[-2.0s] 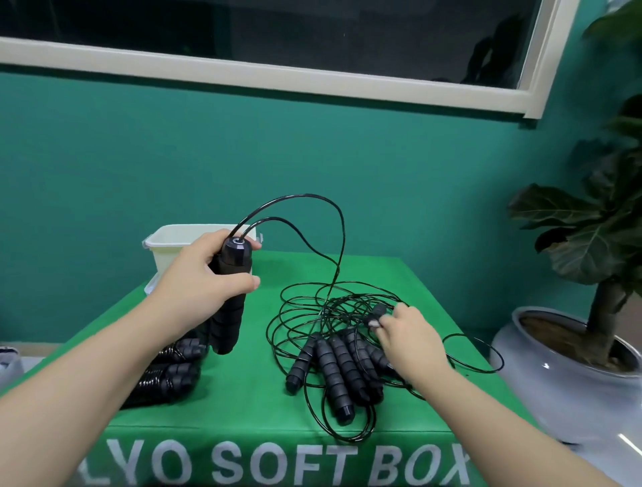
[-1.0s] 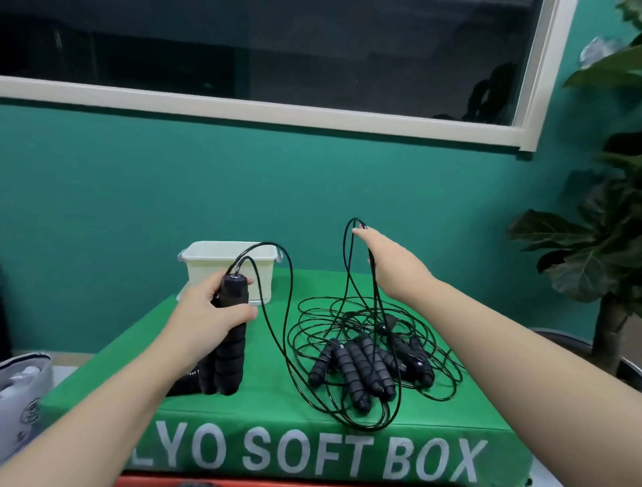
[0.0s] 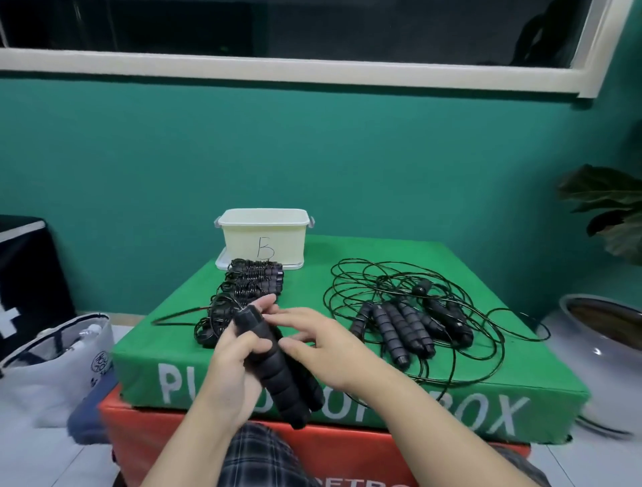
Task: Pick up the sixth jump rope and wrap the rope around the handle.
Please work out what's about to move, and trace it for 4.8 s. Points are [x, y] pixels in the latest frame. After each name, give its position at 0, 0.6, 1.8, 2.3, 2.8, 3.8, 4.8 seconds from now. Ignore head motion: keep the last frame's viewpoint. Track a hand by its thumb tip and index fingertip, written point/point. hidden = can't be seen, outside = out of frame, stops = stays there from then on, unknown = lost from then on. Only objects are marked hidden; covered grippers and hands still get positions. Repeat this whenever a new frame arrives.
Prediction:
black jump rope with foam handles: [278, 367] [301, 388] [291, 370] [284, 356] [330, 338] [316, 351] [379, 324]
left hand: [273, 354]/[280, 302] [303, 349]/[296, 328] [279, 327]/[271, 309] [256, 317]/[255, 310] [272, 335]/[289, 351] [280, 325]/[297, 333] [285, 337]/[303, 339]
right hand: [284, 340]/[261, 316] [306, 362]/[292, 343] [317, 352]/[296, 325] [281, 399]/[289, 330] [358, 364]/[352, 323] [355, 369]/[334, 310] [362, 365]/[371, 350]

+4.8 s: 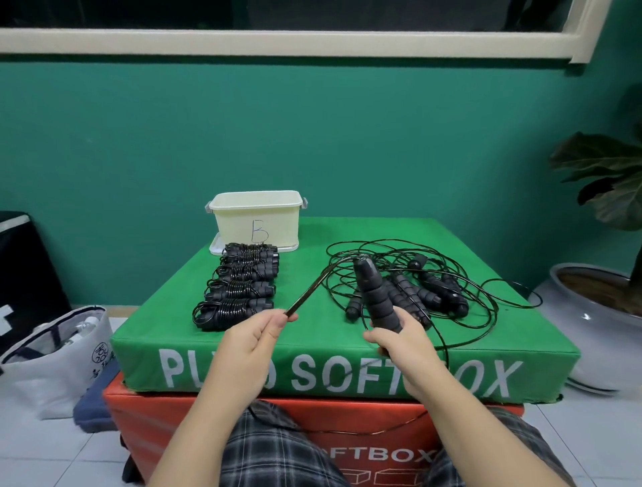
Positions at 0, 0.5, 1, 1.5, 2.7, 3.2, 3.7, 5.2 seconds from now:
black jump rope with foam handles: [377, 296] [380, 300] [373, 290] [336, 337] [326, 283] [334, 283] [313, 293] [324, 286]
left hand: [284, 313]/[302, 314] [337, 352]/[361, 325] [303, 345]/[281, 363] [250, 312]/[259, 330] [321, 356]/[316, 346] [343, 338]/[355, 355] [319, 334]/[317, 362] [321, 320]/[339, 341]
right hand: [361, 337]/[370, 323] [361, 298]/[349, 307] [344, 327]/[346, 315] [342, 364]/[335, 345] [341, 305]/[349, 286] [351, 311]/[367, 293] [319, 340]/[331, 316] [332, 310]/[341, 285]

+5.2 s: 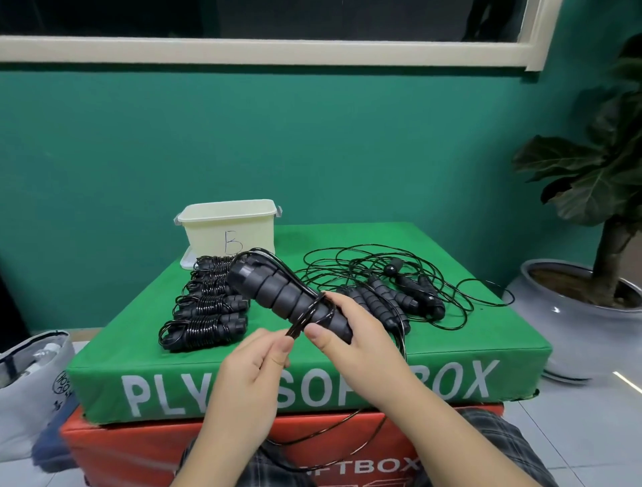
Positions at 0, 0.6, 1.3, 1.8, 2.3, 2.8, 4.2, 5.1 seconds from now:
black jump rope with foam handles: [291, 299] [282, 311] [288, 300] [296, 298] [297, 298] [284, 315] [295, 309] [285, 314]
left hand: [288, 336]/[307, 357] [284, 324]/[291, 357] [286, 336]/[299, 355] [294, 334]/[311, 349] [291, 334]/[305, 347] [284, 340]/[294, 359] [295, 349]/[295, 356] [271, 342]/[283, 376]
right hand: [300, 324]/[309, 296] [313, 316]/[321, 351] [293, 342]/[318, 268] [296, 344]/[315, 299] [298, 335]/[318, 287] [302, 333]/[297, 320] [302, 342]/[309, 278] [317, 305]/[299, 315]

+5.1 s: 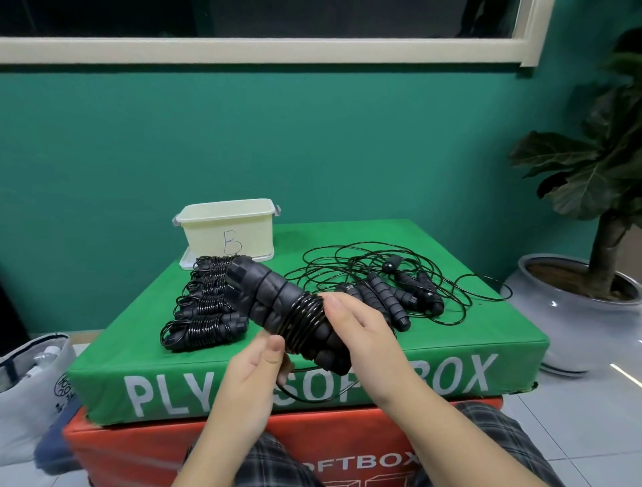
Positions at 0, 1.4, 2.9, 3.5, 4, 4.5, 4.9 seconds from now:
black jump rope with foam handles: [287, 311] [288, 303] [270, 298] [229, 287] [241, 292] [263, 301] [284, 305]
left hand: [275, 338]/[286, 373] [289, 333]/[293, 339] [266, 326]/[274, 331] [221, 307]/[229, 325] [229, 313]/[238, 327] [258, 318]/[261, 326] [279, 331]/[277, 367]
right hand: [319, 302]/[301, 312] [294, 334]/[294, 279] [323, 383]/[296, 359] [381, 347]/[372, 342] [356, 337]/[320, 302] [323, 325]/[293, 292] [298, 353]/[301, 274]

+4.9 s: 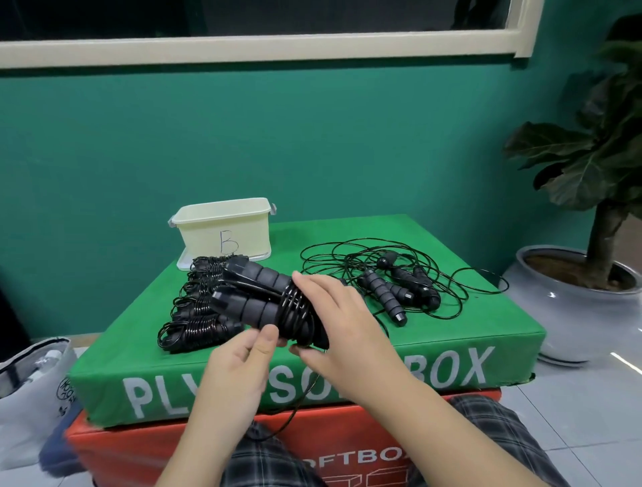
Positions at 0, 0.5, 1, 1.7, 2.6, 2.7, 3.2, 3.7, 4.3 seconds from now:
black jump rope with foam handles: [276, 304] [300, 303] [296, 298] [289, 299] [278, 322] [277, 324] [272, 306] [298, 299] [292, 320]
left hand: [270, 330]/[270, 366] [286, 338]/[304, 340] [281, 326]/[299, 341] [288, 332]/[301, 360] [263, 339]/[271, 356] [265, 346]/[284, 355] [278, 323]/[262, 374] [285, 335]/[299, 339] [283, 327]/[276, 364]
right hand: [291, 351]/[293, 273] [306, 339]/[302, 277] [304, 328]/[306, 269] [301, 327]/[299, 276] [310, 309]/[293, 313] [310, 304]/[290, 320] [281, 359]/[288, 273] [301, 331]/[303, 271] [301, 331]/[303, 290]

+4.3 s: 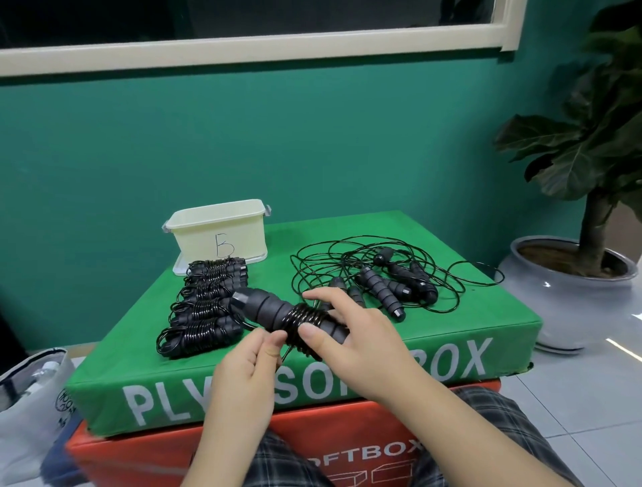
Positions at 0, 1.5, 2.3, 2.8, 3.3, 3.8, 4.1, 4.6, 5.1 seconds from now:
black jump rope with foam handles: [291, 320] [288, 305] [299, 298] [296, 298] [287, 304] [280, 340] [271, 330] [278, 317] [302, 299]
left hand: [282, 328]/[276, 365] [273, 322]/[280, 350] [254, 332]/[279, 349] [258, 316]/[273, 356] [266, 319]/[277, 372] [249, 350]/[276, 342] [255, 312]/[243, 363] [265, 318]/[255, 362] [288, 330]/[299, 350]
right hand: [300, 331]/[301, 290] [278, 374]/[287, 278] [306, 333]/[309, 271] [300, 334]/[298, 269] [292, 339]/[284, 279] [293, 342]/[273, 323] [302, 317]/[264, 296] [268, 368]/[277, 274] [298, 335]/[301, 284]

